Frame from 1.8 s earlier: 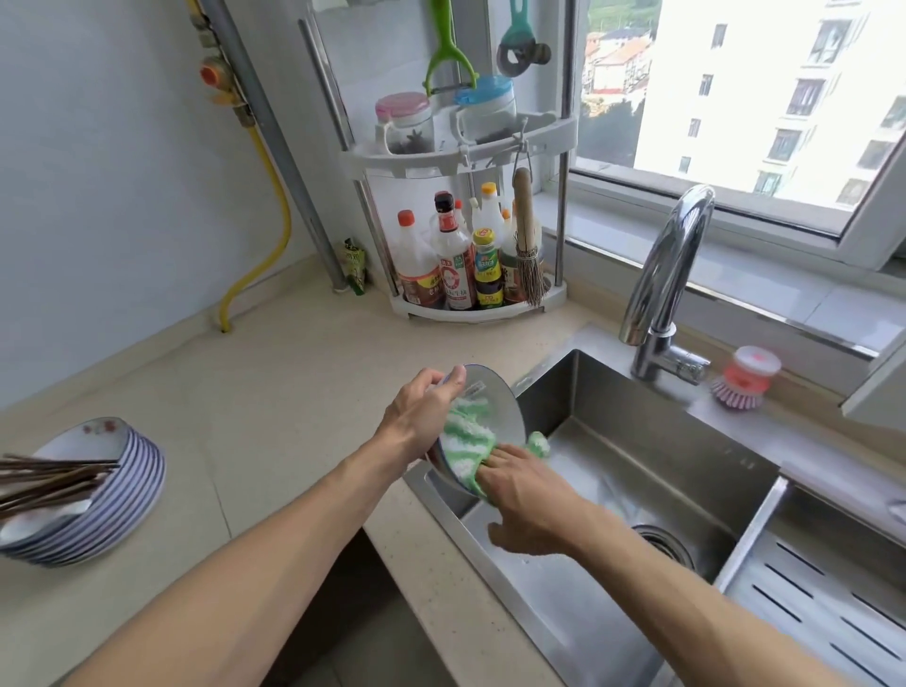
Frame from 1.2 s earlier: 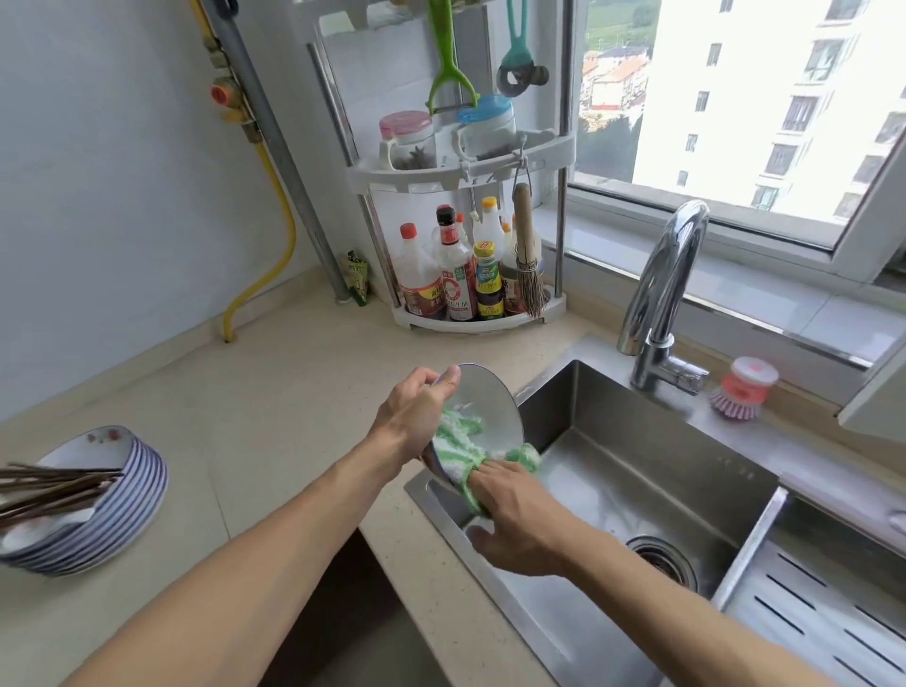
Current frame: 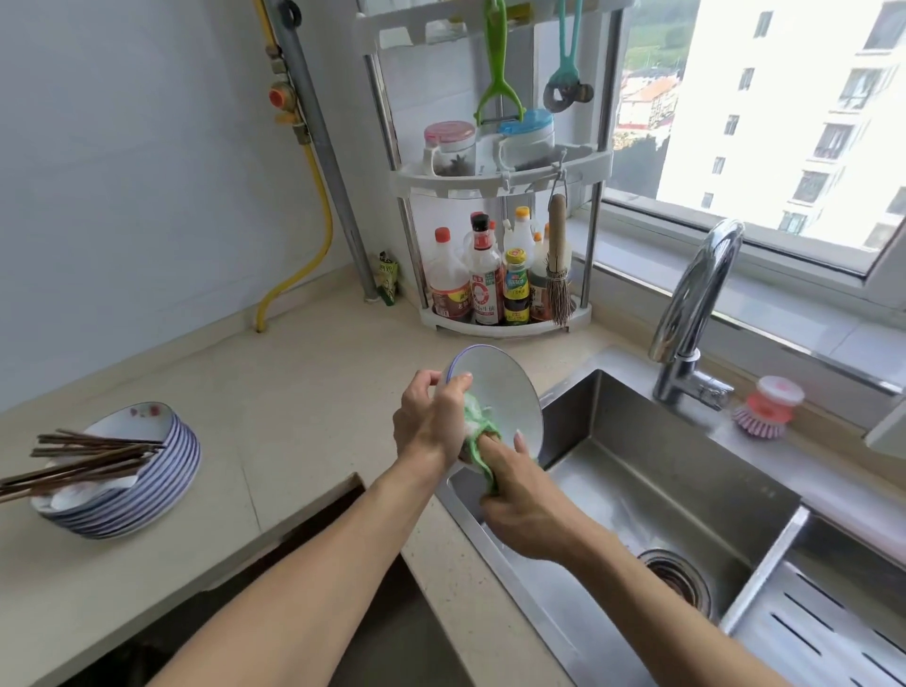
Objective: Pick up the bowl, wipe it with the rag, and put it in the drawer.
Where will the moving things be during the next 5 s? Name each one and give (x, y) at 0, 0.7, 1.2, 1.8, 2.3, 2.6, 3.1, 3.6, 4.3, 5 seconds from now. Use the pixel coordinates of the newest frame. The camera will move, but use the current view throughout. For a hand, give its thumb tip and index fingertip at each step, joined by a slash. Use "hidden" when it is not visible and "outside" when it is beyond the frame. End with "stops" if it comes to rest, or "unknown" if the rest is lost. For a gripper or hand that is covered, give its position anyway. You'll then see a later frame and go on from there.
white bowl with red flowers: (493, 405) (496, 396) (494, 392) (499, 393) (506, 384) (507, 379) (504, 458) (530, 417) (541, 441) (529, 435)
green and white rag: (480, 433) (496, 429) (479, 418) (498, 409) (503, 398) (505, 392) (499, 423) (543, 442) (587, 425) (575, 470)
left hand: (461, 370)/(455, 392) (478, 379)/(478, 387) (461, 377)/(457, 383) (481, 365)/(483, 368) (476, 370)/(478, 362) (479, 364)/(478, 351) (488, 408)/(494, 427) (535, 395)/(505, 368) (552, 476)/(551, 451) (555, 458)/(548, 439)
right hand: (500, 495)/(479, 480) (505, 465)/(499, 464) (507, 478)/(479, 467) (536, 460)/(500, 451) (546, 455)/(502, 439) (540, 459)/(493, 427) (565, 466)/(511, 428) (568, 471)/(561, 476) (561, 413)/(550, 378) (554, 378)/(528, 375)

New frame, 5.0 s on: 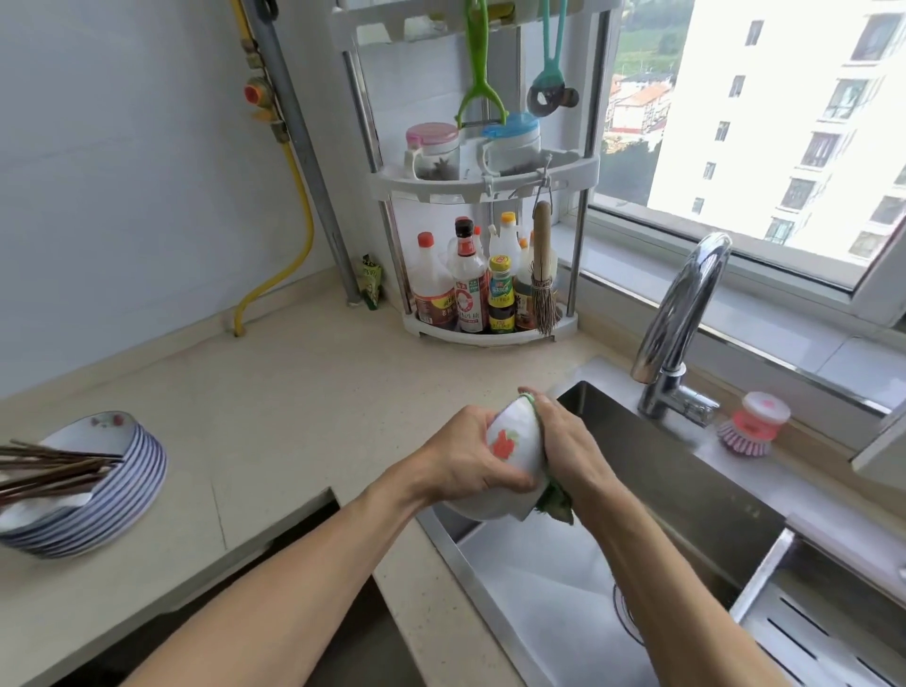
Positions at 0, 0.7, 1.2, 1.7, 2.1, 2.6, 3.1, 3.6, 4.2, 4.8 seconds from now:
white bowl with red flowers: (505, 456) (516, 453) (520, 449) (547, 442) (508, 440) (499, 448) (538, 438) (514, 433) (497, 446) (477, 396)
green and white rag: (553, 493) (555, 455) (548, 453) (569, 492) (553, 488) (556, 388) (567, 481) (561, 392) (546, 402) (511, 464)
left hand: (531, 482)/(525, 460) (545, 475)/(542, 448) (542, 483)/(540, 453) (545, 489)/(544, 452) (538, 469)/(533, 443) (515, 470)/(524, 458) (535, 491)/(535, 463) (534, 478)/(539, 441) (516, 474)/(522, 449) (514, 413)/(488, 385)
right hand: (533, 395)/(507, 391) (546, 403)/(530, 386) (548, 388)/(516, 386) (558, 396)/(525, 426) (541, 379)/(519, 379) (524, 385)/(510, 361) (546, 393)/(529, 422) (543, 376)/(524, 357) (509, 393)/(514, 371) (543, 383)/(506, 391)

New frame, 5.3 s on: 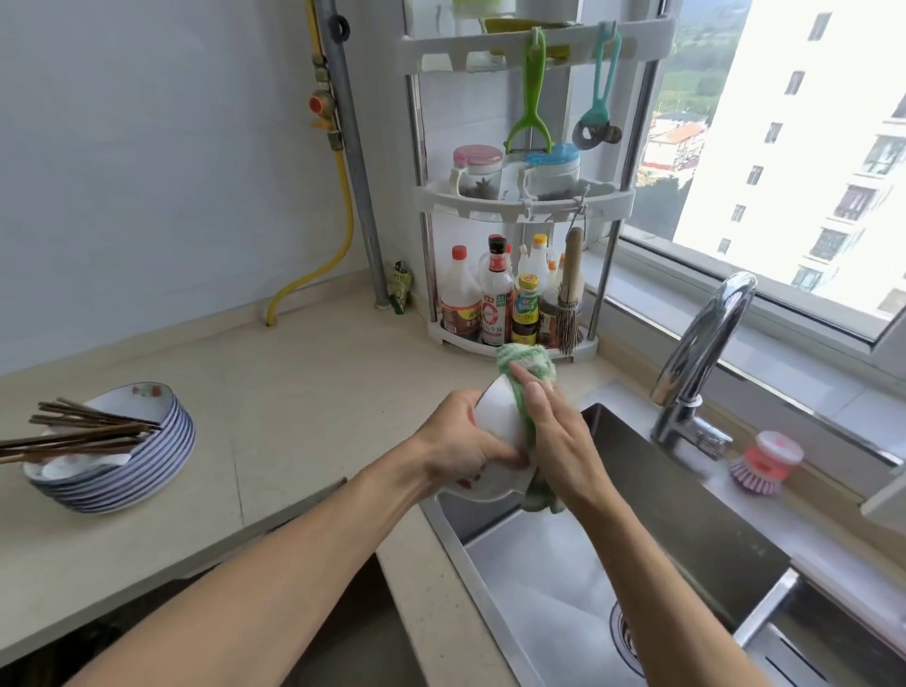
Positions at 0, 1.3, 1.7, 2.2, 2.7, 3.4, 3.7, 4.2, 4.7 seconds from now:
white bowl with red flowers: (498, 436) (220, 487) outside outside outside outside outside outside outside
green and white rag: (528, 394) (257, 423) (67, 553) outside outside outside outside outside outside
left hand: (524, 464)/(524, 430) (271, 499)/(279, 474) (64, 658)/(69, 613) outside outside outside outside outside outside
right hand: (524, 378)/(502, 363) (249, 427)/(249, 409) (15, 585)/(46, 538) outside outside outside outside outside outside

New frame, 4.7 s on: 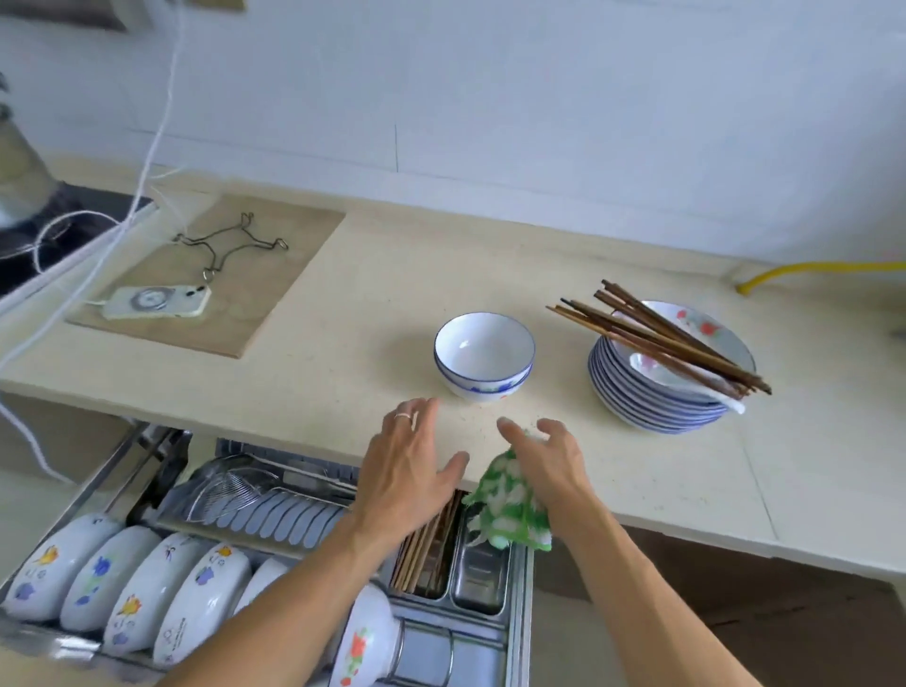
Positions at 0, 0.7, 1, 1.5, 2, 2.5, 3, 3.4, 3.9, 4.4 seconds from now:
green and white rag: (510, 504) (546, 411) (543, 402) (607, 447) outside outside outside outside outside outside
white bowl with blue flowers: (484, 351) (489, 348) (490, 339) (543, 348) outside outside outside outside outside outside
left hand: (466, 447)/(435, 391) (487, 392)/(460, 324) (492, 386)/(462, 310) (514, 320)/(501, 330) (893, 460)/(856, 459) outside outside outside outside outside
right hand: (505, 417)/(536, 417) (523, 365)/(538, 369) (531, 350)/(546, 356) (598, 373)/(614, 381) outside outside outside outside outside outside

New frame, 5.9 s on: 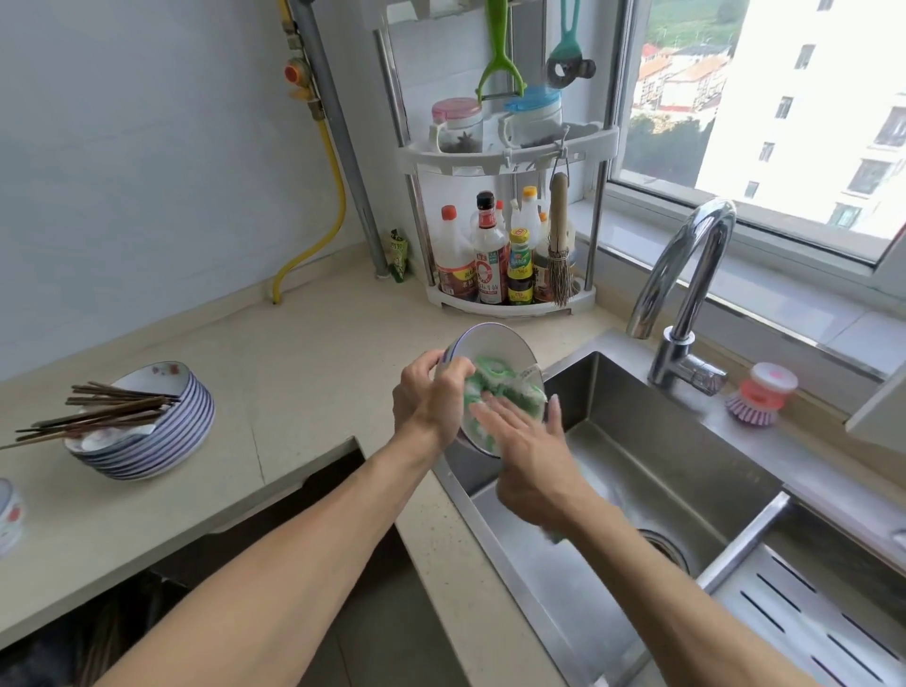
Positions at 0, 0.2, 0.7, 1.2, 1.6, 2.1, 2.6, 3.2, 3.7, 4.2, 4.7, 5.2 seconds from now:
green and white rag: (505, 397) (473, 461) (488, 428) (488, 407) (497, 393) (473, 431) (482, 402) (474, 397) (465, 409) (522, 428) (597, 426) (535, 408)
white bowl with blue flowers: (493, 387) (492, 388) (506, 379) (498, 381) (496, 390) (500, 402) (474, 399) (482, 372) (471, 397) (500, 415) (506, 443) (504, 438)
left hand: (466, 365)/(459, 385) (465, 369)/(460, 387) (486, 372)/(484, 380) (471, 356)/(473, 382) (482, 349)/(480, 374) (463, 374)/(462, 398) (448, 367)/(439, 399) (465, 374)/(459, 368) (444, 375)/(450, 380) (497, 486)/(478, 449) (505, 487)/(493, 469) (532, 456)/(533, 447)
right hand: (513, 461)/(461, 397) (479, 469)/(438, 419) (472, 440)/(476, 426) (511, 467)/(455, 404) (525, 456)/(471, 413) (478, 467)/(450, 427) (524, 457)/(462, 412) (464, 437)/(452, 410) (494, 471)/(441, 423) (534, 454)/(520, 456) (614, 394)/(583, 381) (523, 407)/(529, 378)

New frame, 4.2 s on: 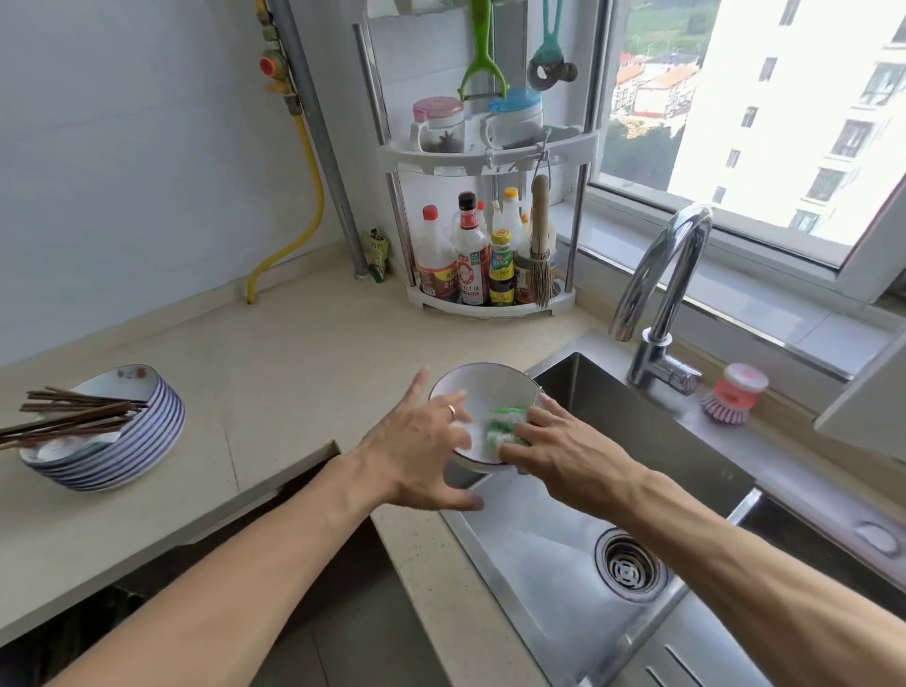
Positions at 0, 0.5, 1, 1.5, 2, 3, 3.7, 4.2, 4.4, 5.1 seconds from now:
green and white rag: (505, 431) (580, 428) (519, 411) (542, 437) (576, 479) (539, 448) (550, 437) (547, 424) (536, 433) (535, 412)
white bowl with blue flowers: (484, 418) (489, 447) (488, 442) (510, 436) (542, 445) (510, 441) (521, 430) (519, 433) (507, 425) (516, 434)
left hand: (481, 490)/(462, 452) (489, 491)/(477, 472) (517, 460)/(518, 450) (528, 468)/(524, 449) (542, 492)/(537, 470) (527, 479)/(530, 458) (544, 471)/(543, 440) (542, 474)/(542, 440) (531, 468)/(532, 438) (551, 463)/(548, 433)
right hand: (518, 456)/(504, 459) (597, 396)/(567, 384) (508, 410)/(513, 381) (528, 371)/(509, 364) (549, 401)/(530, 426) (533, 382)/(521, 366) (549, 378)/(540, 353) (539, 362)/(517, 360) (529, 370)/(513, 351) (533, 371)/(519, 346)

